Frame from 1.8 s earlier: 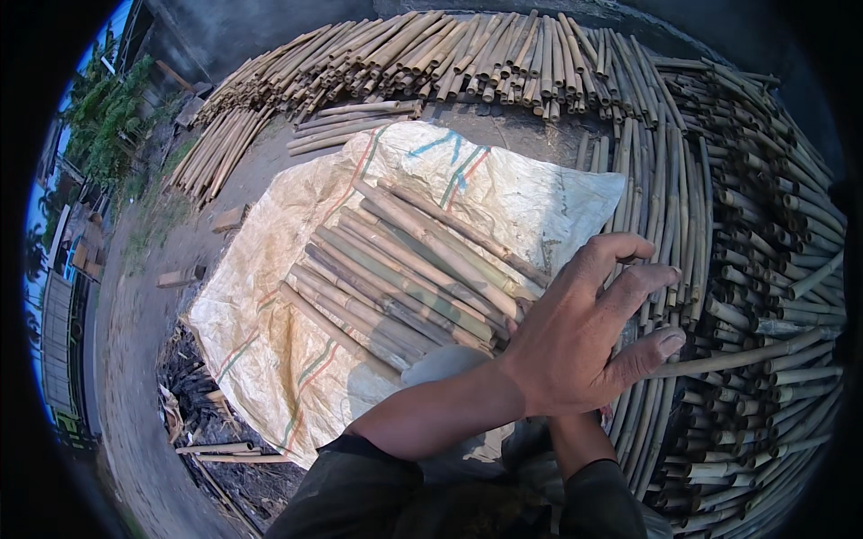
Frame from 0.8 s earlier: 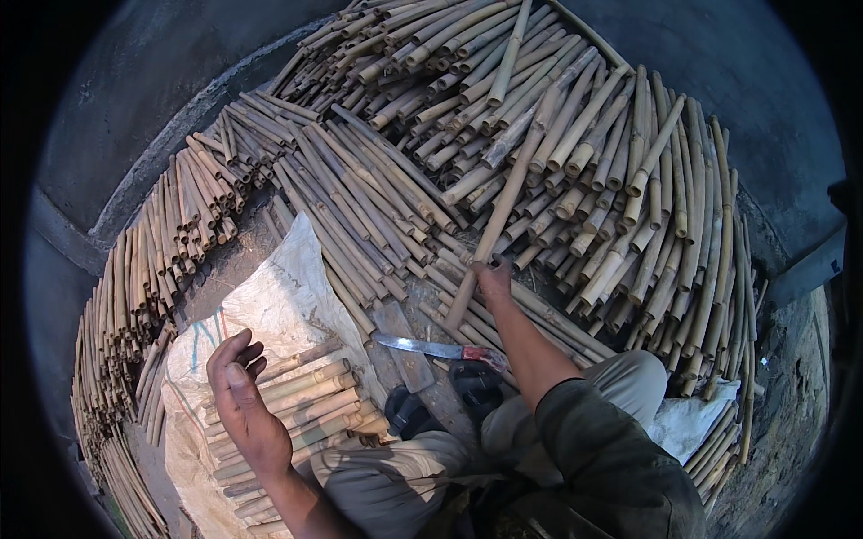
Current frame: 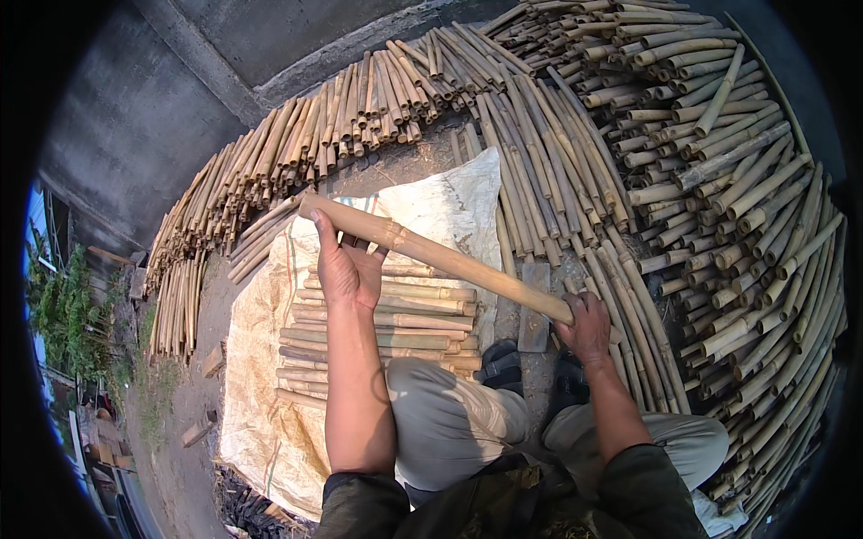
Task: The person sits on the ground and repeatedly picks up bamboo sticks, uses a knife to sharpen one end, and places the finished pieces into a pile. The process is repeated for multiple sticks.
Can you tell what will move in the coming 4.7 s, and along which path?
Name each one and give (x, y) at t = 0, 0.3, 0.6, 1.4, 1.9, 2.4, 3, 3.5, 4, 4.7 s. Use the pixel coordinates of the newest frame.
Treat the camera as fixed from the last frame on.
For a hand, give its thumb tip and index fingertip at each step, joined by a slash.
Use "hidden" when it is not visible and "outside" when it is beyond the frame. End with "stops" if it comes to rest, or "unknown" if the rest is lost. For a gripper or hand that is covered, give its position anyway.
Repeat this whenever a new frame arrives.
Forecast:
tan bamboo stick: (445, 260) (394, 268) (319, 211) (361, 283) (381, 252) stops
weathered grey bamboo stick: (735, 155) (735, 155) (735, 155) (735, 155) (735, 155) (736, 140) (804, 191) (789, 203) stops
pale yellowish bamboo stick: (720, 92) (720, 92) (720, 92) (720, 92) (720, 92) (720, 92) (720, 92) (717, 87) (681, 145) (428, 247)
left hand: (314, 212)/(340, 206) (248, 249)/(280, 219) (352, 192)/(335, 179) (438, 300)/(441, 283) (427, 287)/(420, 268) (425, 288)/(420, 275) (424, 290)/(422, 283) (421, 292)/(420, 288) (418, 273)/(415, 264) (255, 157)/(269, 158)
right hand: (559, 323)/(566, 297) (559, 318)/(579, 284) (584, 325)/(604, 302) (593, 329)/(607, 318) (641, 237)/(653, 235) (707, 162)/(701, 172) (762, 168)/(788, 175) (691, 129)/(710, 133) (660, 163)/(655, 172) (565, 334)/(583, 312)

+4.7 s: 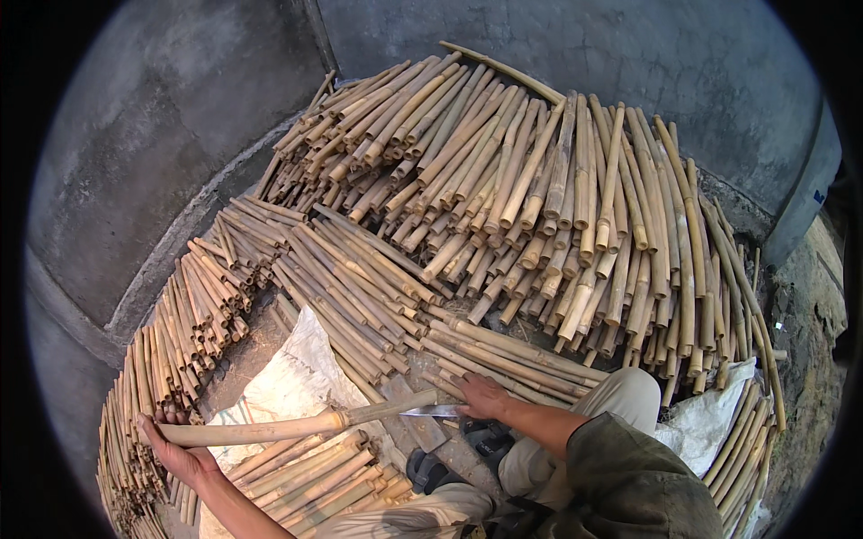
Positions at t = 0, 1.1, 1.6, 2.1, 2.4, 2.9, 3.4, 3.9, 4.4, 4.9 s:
long knife with red handle: (442, 410) (411, 380) (347, 418) (326, 427) (340, 422) (363, 404) (335, 415) (379, 403) (351, 411) (342, 412)
pale yellowish bamboo stick: (294, 427) (284, 447) (296, 459) (298, 464) (306, 461) (307, 462) (305, 472) (304, 471) (308, 467) (303, 474)
left hand: (141, 415)/(150, 411) (147, 459)/(158, 449) (158, 491)/(181, 492) (165, 513)/(192, 507) (171, 529)/(202, 529) outside outside (172, 532)/outside (159, 517)/outside (151, 519)/outside
right hand: (457, 411)/(458, 385) (441, 423)/(441, 408) (389, 454)/(395, 446) (390, 453)/(395, 446) (393, 457)/(399, 450) (398, 446)/(406, 439) (397, 447)/(404, 441) (412, 433)/(423, 432) (405, 448)/(412, 441) (401, 444)/(411, 438)

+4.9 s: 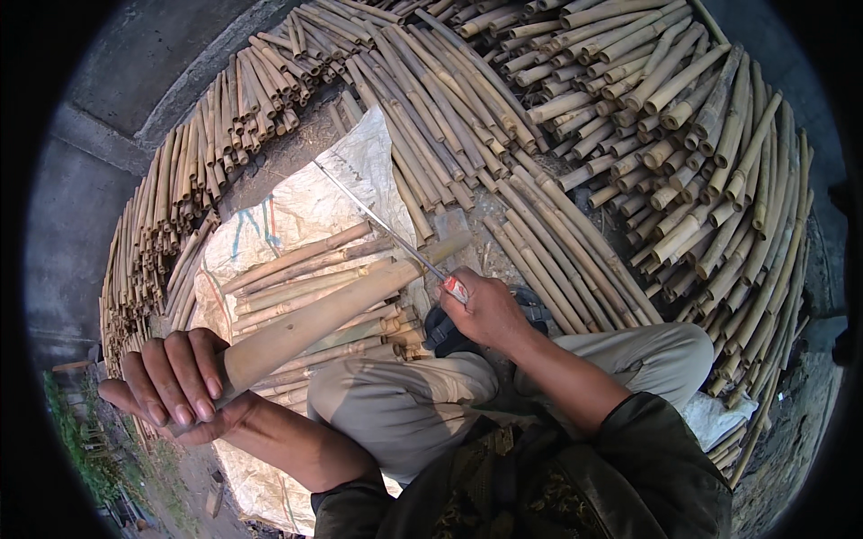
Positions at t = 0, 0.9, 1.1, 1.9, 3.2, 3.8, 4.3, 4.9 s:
long knife with red handle: (391, 233) (431, 237) (385, 244) (398, 244) (523, 230) stops
pale yellowish bamboo stick: (324, 317) (320, 322) (322, 320) (317, 319) (311, 297) (310, 306) (315, 296) (315, 296)
left hand: (102, 384)/(159, 417) (105, 390)/(163, 409) (112, 431)/(150, 402) (106, 378)/(156, 400) (131, 397)/(129, 358) (495, 285)/(461, 229) (449, 338)/(450, 284) (408, 285)/(410, 244)
right hand: (447, 294)/(459, 291) (457, 290)/(465, 285) (447, 301)/(455, 296) (448, 300)/(457, 296) (481, 276)/(472, 252) (375, 297)/(373, 272) (472, 129)/(485, 122) (560, 34)/(567, 18)

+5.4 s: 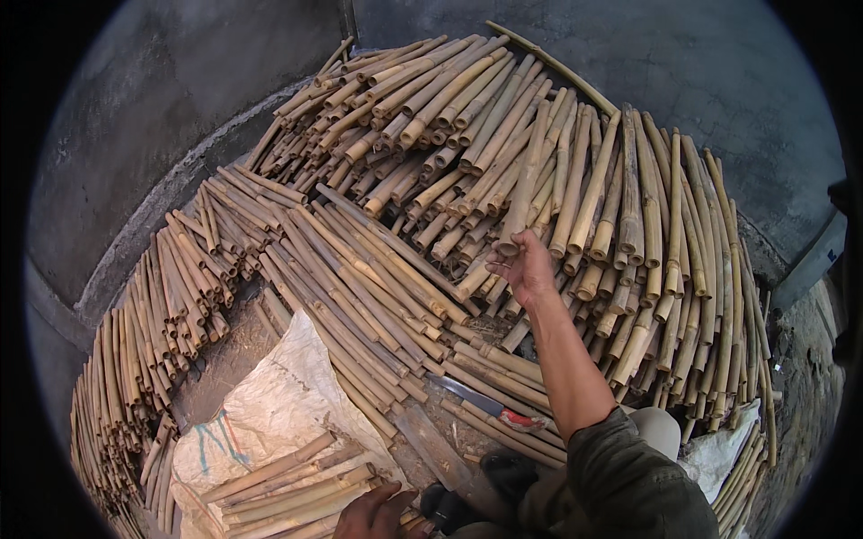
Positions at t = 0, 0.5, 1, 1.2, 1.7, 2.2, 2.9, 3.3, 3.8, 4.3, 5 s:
long knife with red handle: (485, 403) (485, 403) (484, 404) (478, 399) (476, 406) (403, 442) (403, 455) (449, 446) (382, 478) (383, 468) (367, 506)
brown bamboo stick: (526, 175) (393, 189) (312, 526) (315, 518) outside outside outside outside outside outside outside
left hand: (420, 528)/(406, 494) (278, 510)/(253, 463) outside/(166, 531) outside/(178, 526) unknown
right hand: (513, 228)/(506, 232) (477, 377)/(486, 357) (498, 438)/(502, 414) (512, 427)/(510, 413) (499, 433)/(509, 418) (460, 486)/(459, 475) (441, 491)/(444, 480) (463, 470)/(467, 465) (447, 508)/(446, 495) (447, 505)/(453, 494) (452, 522)/(449, 506)

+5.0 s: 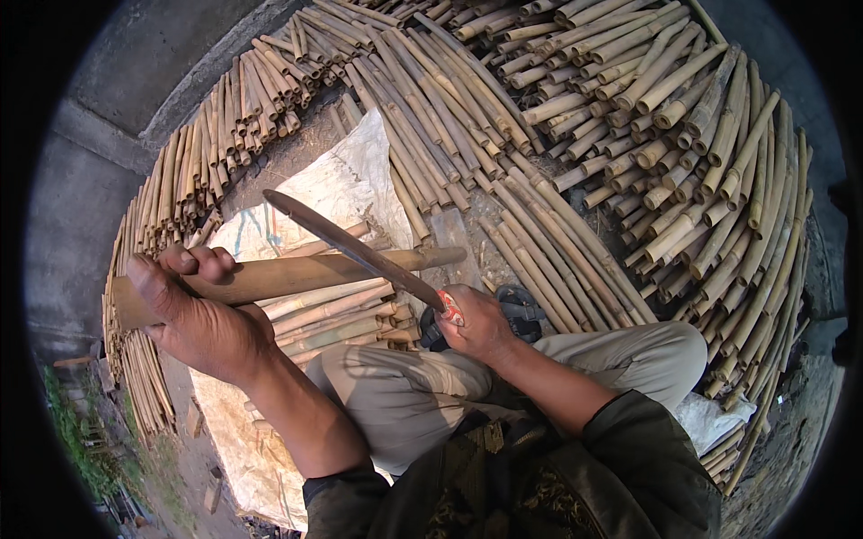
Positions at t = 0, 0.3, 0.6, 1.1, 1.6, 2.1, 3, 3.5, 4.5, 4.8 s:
long knife with red handle: (367, 257) (369, 219) (445, 233) (442, 228) (447, 238) (424, 210) (453, 252) (429, 233) (456, 250) (424, 233)
brown bamboo stick: (294, 275) (296, 269) (299, 269) (299, 275) (304, 286) (306, 292) (301, 283) (303, 281) (300, 280) (295, 279)
left hand: (132, 264)/(167, 268) (143, 249)/(172, 258) (144, 245)/(170, 255) (122, 286)/(142, 263) (123, 299)/(145, 292) (126, 316)/(146, 302) (114, 307)/(139, 289) (116, 308)/(134, 268) (109, 326)/(134, 279) (110, 322)/(133, 283)
right hand: (439, 313)/(445, 294) (445, 304)/(453, 294) (471, 290)/(478, 285) (467, 292)/(476, 289) (448, 296)/(458, 293) (449, 290)/(455, 286) (450, 296)/(462, 297) (442, 299)/(452, 300) (454, 291)/(466, 291) (444, 294)/(454, 293)

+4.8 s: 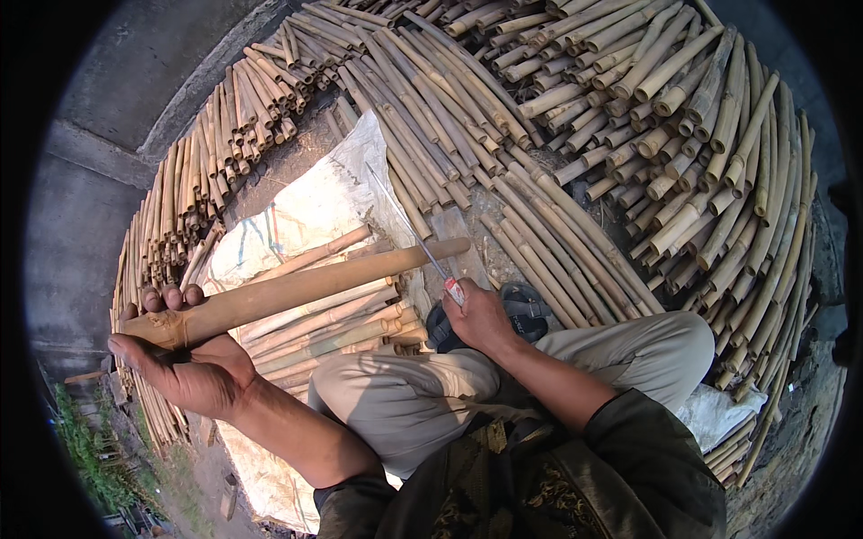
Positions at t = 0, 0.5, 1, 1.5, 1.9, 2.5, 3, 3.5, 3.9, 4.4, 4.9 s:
long knife with red handle: (418, 240) (449, 248) (417, 235) (449, 253) (447, 250) hidden hidden hidden (509, 238) stops
brown bamboo stick: (297, 288) (299, 290) (292, 289) (294, 282) (297, 280) (287, 285) (324, 311) (312, 295) (312, 295) hidden hidden
left hand: (114, 346)/(134, 307) (116, 352)/(136, 305) (113, 336)/(143, 305) (115, 332)/(141, 300) (123, 313)/(144, 293) (140, 313)/(149, 294) (346, 224)/(300, 185) (432, 275)/(408, 221) (392, 281)/(387, 228) (400, 260)/(403, 211) (397, 251)/(394, 210)
right hand: (447, 296)/(458, 294) (464, 292)/(474, 292) (451, 298)/(460, 294) (458, 296)/(469, 294) (459, 296)/(470, 294) (482, 268)/(485, 227) (428, 308)/(420, 281) (378, 260)/(381, 240) (539, 96)/(555, 82) (569, 62)/(571, 46) (592, 58)/(613, 51)

